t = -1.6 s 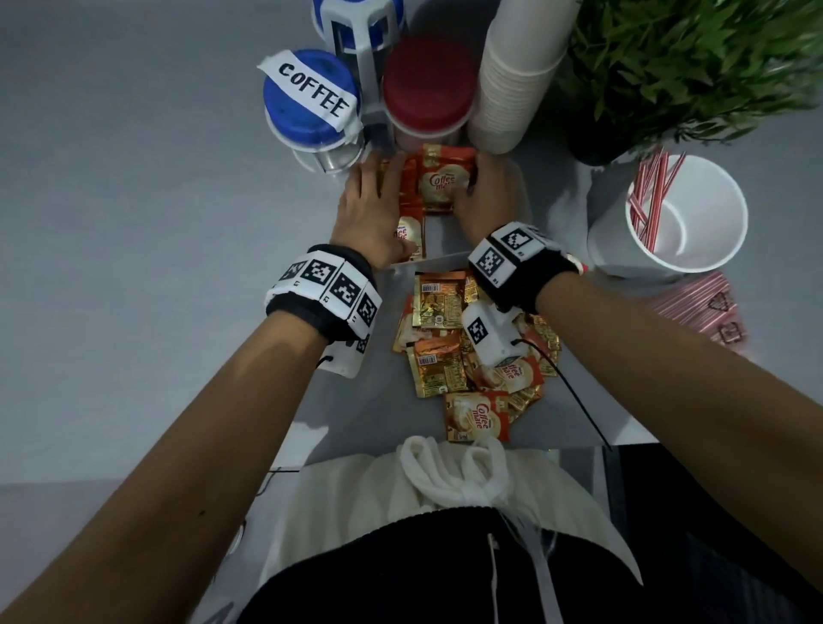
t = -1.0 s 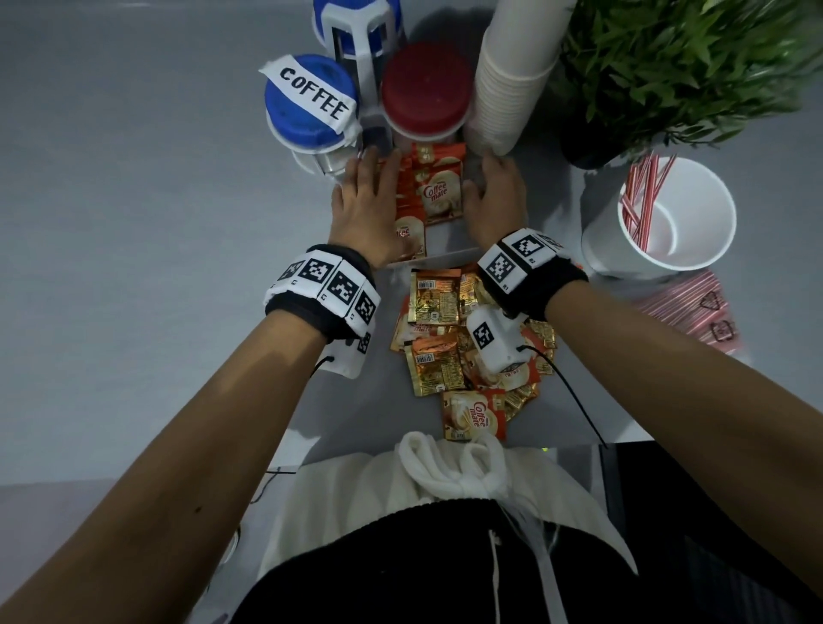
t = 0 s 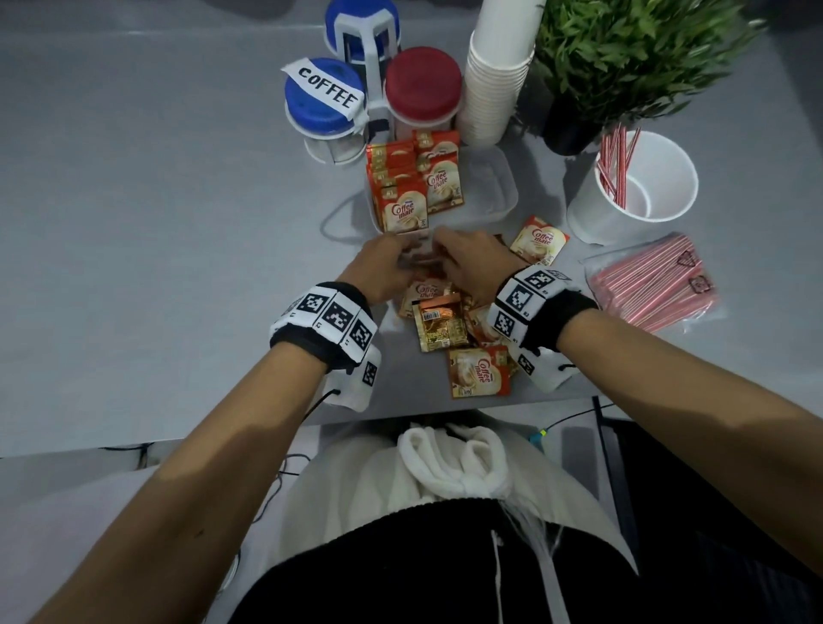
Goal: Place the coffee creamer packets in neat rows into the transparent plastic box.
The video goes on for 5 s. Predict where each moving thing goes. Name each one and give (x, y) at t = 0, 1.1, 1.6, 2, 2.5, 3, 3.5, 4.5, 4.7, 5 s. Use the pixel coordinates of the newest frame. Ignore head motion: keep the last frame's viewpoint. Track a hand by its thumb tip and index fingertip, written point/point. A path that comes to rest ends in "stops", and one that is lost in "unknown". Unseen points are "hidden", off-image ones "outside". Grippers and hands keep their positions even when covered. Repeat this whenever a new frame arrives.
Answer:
orange creamer packet: (422, 255) (384, 255) (387, 265) (413, 256) (439, 258) hidden hidden hidden hidden hidden
orange creamer packet: (440, 323) (433, 322) (441, 269) (448, 280) (472, 289) (439, 309) (440, 304) (467, 268) hidden hidden
orange creamer packet: (480, 372) (480, 372) (480, 372) (480, 372) (480, 372) (477, 373) (486, 335) (502, 281) (500, 282) (481, 250)
left hand: (423, 265)/(423, 248) (391, 266)/(392, 252) (389, 272)/(396, 261) (426, 268)/(428, 255) (455, 278)/(453, 262) (433, 314)/(433, 295) (438, 307)/(436, 289) (469, 279)/(465, 257) (473, 265)/(477, 254) (490, 236)/(490, 236)
right hand: (441, 257)/(438, 242) (440, 343)/(437, 282) (461, 267)/(437, 255) (459, 264)/(443, 261) (484, 281)/(494, 268) (478, 384)/(475, 336) (491, 336)/(490, 326) (512, 275)/(528, 276) (505, 270)/(516, 256) (483, 244)/(499, 221)

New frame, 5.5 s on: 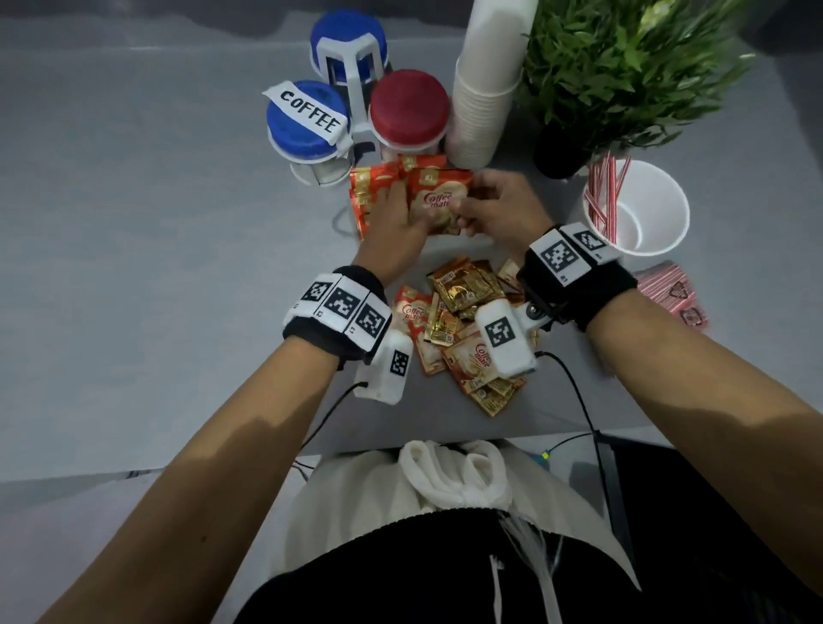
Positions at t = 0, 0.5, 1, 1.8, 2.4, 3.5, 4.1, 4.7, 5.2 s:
orange creamer packet: (440, 198) (431, 216) (431, 202) (437, 222) stops
orange creamer packet: (460, 282) (460, 282) (460, 282) (460, 282) (455, 283) (459, 245) (457, 246) hidden hidden
orange creamer packet: (530, 266) (530, 266) (530, 266) (530, 266) (530, 266) (520, 261) (490, 264) (451, 263) (431, 266)
left hand: (443, 199)/(422, 186) (409, 213)/(390, 163) (410, 217)/(394, 170) (412, 211)/(387, 167) (436, 306)/(448, 270) (461, 256)/(450, 237) (471, 254)/(468, 238) (456, 265)/(443, 247) (436, 267)/(422, 250)
right hand: (450, 204)/(454, 196) (437, 211)/(443, 207) (441, 197)/(453, 180) (472, 212)/(474, 187) (477, 285)/(465, 276) (516, 278)/(531, 241) (484, 259)/(505, 249) (490, 248)/(483, 245) (485, 293)/(466, 277)

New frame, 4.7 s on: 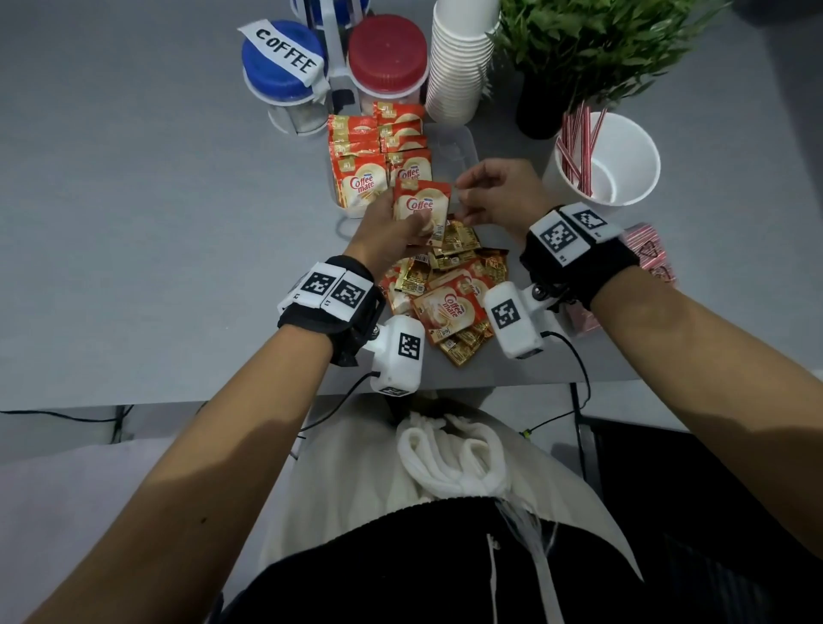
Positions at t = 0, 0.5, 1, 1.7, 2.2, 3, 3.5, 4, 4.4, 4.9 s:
orange creamer packet: (422, 210) (403, 214) (402, 208) hidden hidden hidden hidden hidden hidden hidden
orange creamer packet: (455, 238) (445, 239) (455, 205) (412, 195) (406, 198) (418, 168) (415, 157) (410, 179) stops
left hand: (427, 212)/(417, 196) (408, 215)/(396, 201) (402, 208)/(394, 196) (404, 199)/(396, 191) (415, 197)/(397, 187) (386, 171)/(372, 124) (381, 186)/(374, 155) (394, 187)/(369, 132) (399, 194)/(370, 128) (394, 196)/(381, 134)
right hand: (462, 196)/(455, 192) (458, 246)/(441, 232) (450, 204)/(452, 198) (426, 220)/(436, 217) (419, 222)/(431, 208) (430, 184)/(431, 173) (426, 172)/(428, 158) (413, 175)/(426, 146) (410, 181)/(428, 127) (419, 186)/(406, 133)

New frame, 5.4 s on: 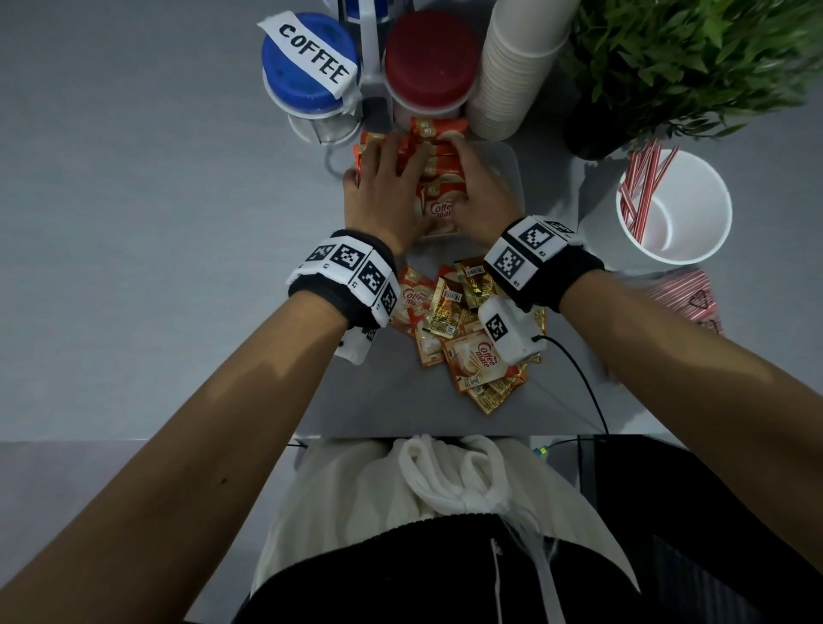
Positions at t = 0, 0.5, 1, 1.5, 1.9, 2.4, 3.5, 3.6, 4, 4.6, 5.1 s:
orange creamer packet: (445, 308) (445, 308) (445, 308) (445, 304) (442, 272) (454, 264) (431, 234) (431, 235) (430, 244) hidden hidden
orange creamer packet: hidden hidden hidden hidden hidden (499, 294) (488, 265) (488, 263) (504, 239) (470, 275) (424, 291)
left hand: (440, 212)/(422, 139) (445, 207)/(406, 130) (443, 213)/(410, 130) (413, 280)/(417, 273) (418, 278)/(418, 261) (451, 258)/(444, 254) (428, 219)/(435, 212) (424, 223)/(432, 212) (424, 240)/(429, 227) (469, 276)/(471, 257) (421, 290)/(427, 282)
right hand: (450, 198)/(445, 135) (441, 195)/(461, 130) (480, 176)/(493, 125) (447, 321)/(448, 276) (452, 271)/(451, 258) (490, 261)/(469, 268) (493, 288)/(484, 254) (505, 279)/(485, 256) (515, 226)/(512, 221) (484, 274)/(492, 252) (476, 370)/(471, 318)

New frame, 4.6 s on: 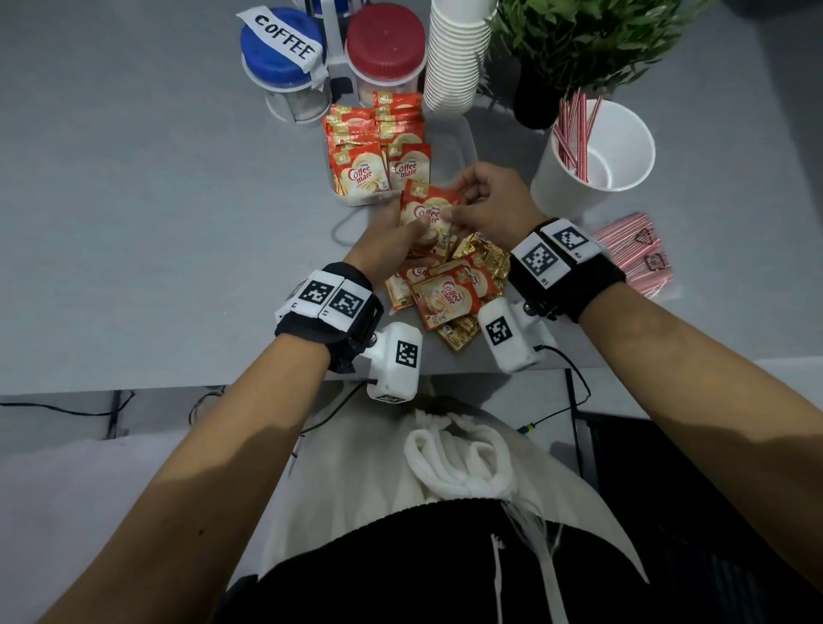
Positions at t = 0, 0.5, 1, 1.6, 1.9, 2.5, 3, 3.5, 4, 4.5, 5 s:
orange creamer packet: (430, 216) (390, 236) (395, 222) hidden hidden hidden hidden hidden hidden hidden hidden
orange creamer packet: (445, 297) (441, 297) (433, 248) (416, 200) (427, 146) (412, 161) (412, 158) (400, 172) stops
left hand: (428, 214)/(431, 203) (387, 235)/(393, 229) (396, 229)/(401, 218) (402, 203)/(402, 188) (389, 153)/(386, 141) (361, 171)/(368, 151) (366, 179)/(361, 143) (379, 153)/(358, 129) (367, 145)/(352, 134) (370, 149)/(358, 122) (365, 162)/(333, 123)
right hand: (442, 215)/(448, 195) (444, 312)/(438, 266) (437, 260)/(432, 242) (423, 225)/(421, 204) (433, 169)/(438, 148) (426, 168)/(423, 149) (420, 164)/(432, 140) (403, 175)/(410, 110) (398, 162)/(408, 101) (396, 147)/(394, 105) (413, 163)/(438, 118)

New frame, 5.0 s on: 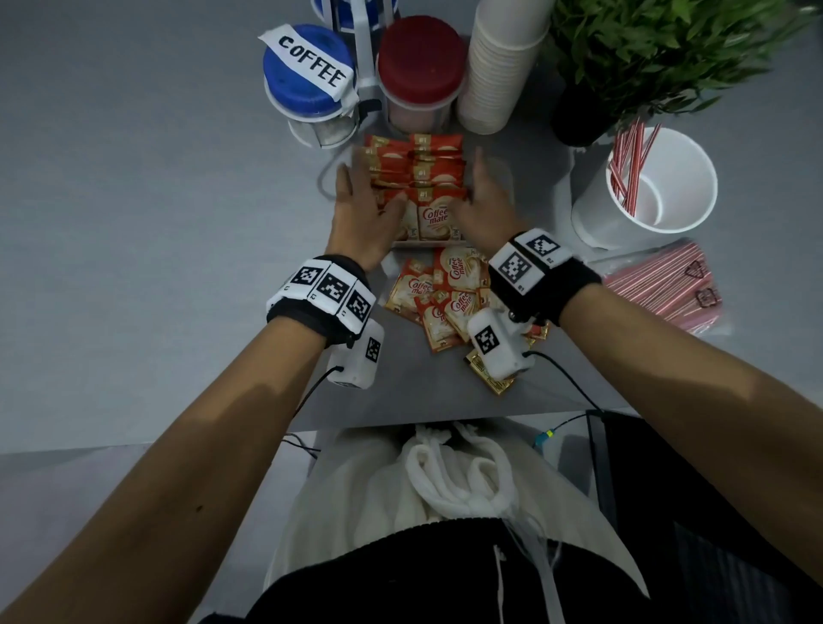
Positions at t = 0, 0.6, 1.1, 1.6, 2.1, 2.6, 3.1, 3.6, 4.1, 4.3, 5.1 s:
orange creamer packet: (459, 269) (459, 269) (454, 268) (459, 241) (455, 264) (435, 266) hidden hidden hidden hidden hidden
orange creamer packet: (498, 310) (498, 310) (498, 310) (498, 310) (501, 310) (508, 277) (449, 284) (392, 290) (390, 270) hidden hidden
orange creamer packet: (462, 311) (462, 311) (462, 311) (462, 311) (462, 311) (462, 311) (462, 311) (456, 306) (441, 259) (440, 251) (496, 130)
left hand: (400, 196)/(364, 151) (392, 208)/(362, 161) (426, 276)/(422, 271) (448, 253)/(440, 242) (454, 260)/(458, 249) (427, 262)/(436, 252) (446, 271)/(450, 266) (387, 276)/(396, 273) (382, 261)/(394, 253) (404, 233)/(420, 226) (457, 150)/(446, 130)
right hand: (451, 197)/(477, 145) (476, 204)/(468, 167) (461, 283)/(461, 247) (470, 238)/(478, 239) (500, 319)/(518, 279) (512, 276)/(518, 251) (464, 285)/(473, 247) (449, 325)/(470, 300) (446, 263)/(444, 245) (444, 262)/(442, 240) (504, 136)/(521, 121)

